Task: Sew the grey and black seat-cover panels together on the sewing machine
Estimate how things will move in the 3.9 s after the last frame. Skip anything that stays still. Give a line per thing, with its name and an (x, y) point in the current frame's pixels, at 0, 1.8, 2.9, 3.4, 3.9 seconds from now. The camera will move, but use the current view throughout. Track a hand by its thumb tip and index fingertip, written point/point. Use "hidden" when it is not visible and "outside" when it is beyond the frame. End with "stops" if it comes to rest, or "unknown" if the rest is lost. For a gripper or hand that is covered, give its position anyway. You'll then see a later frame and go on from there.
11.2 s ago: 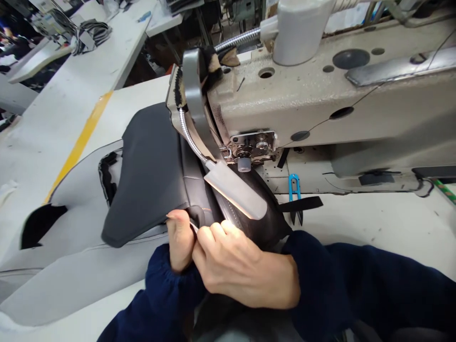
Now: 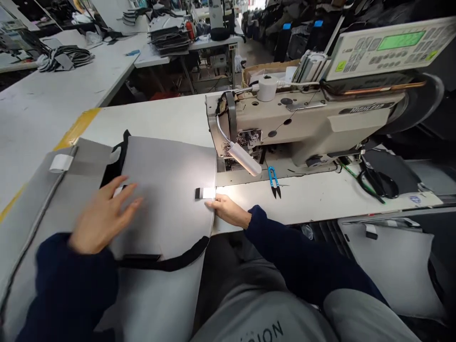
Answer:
grey and black seat cover: (121, 219) (134, 222) (120, 240) (120, 234) (125, 223)
large black scissors: (373, 180) (413, 183) (207, 255) (216, 248) (268, 206)
left hand: (152, 199)/(156, 183) (207, 211)/(208, 205) (201, 207)/(203, 201) (206, 207)/(206, 203) (209, 211)/(207, 208)
right hand: (206, 206)/(208, 204) (393, 182)/(410, 180) (207, 229)/(211, 229) (214, 219)/(214, 229) (270, 207)/(273, 195)

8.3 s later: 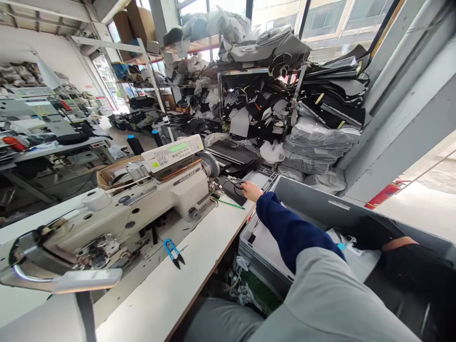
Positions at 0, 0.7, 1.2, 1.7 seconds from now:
blue thread snips: (173, 252) (170, 250) (162, 260) (149, 275)
large black scissors: (235, 188) (224, 188) stops
gooseneck sewing lamp: (87, 279) (87, 279) (91, 269) (105, 250)
right hand: (243, 190)/(240, 188) (182, 264)/(175, 262) (78, 295)/(101, 266) (95, 267)/(106, 249)

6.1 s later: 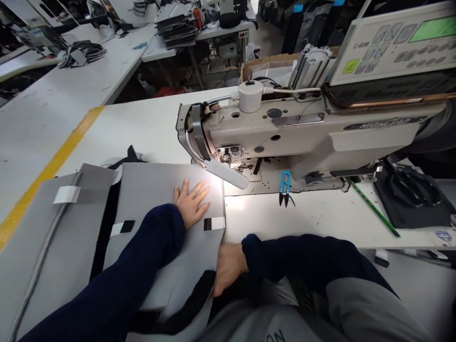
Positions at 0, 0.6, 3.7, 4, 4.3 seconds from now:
grey and black seat cover: (128, 237) (131, 230) (134, 196) (131, 191) (139, 197)
left hand: (208, 203)/(209, 188) (209, 182)/(210, 173) (215, 197)/(220, 189) (200, 204)/(216, 195) (205, 206)/(215, 200)
right hand: (206, 283)/(209, 280) (205, 241)/(207, 239) (207, 227)/(196, 220) unknown

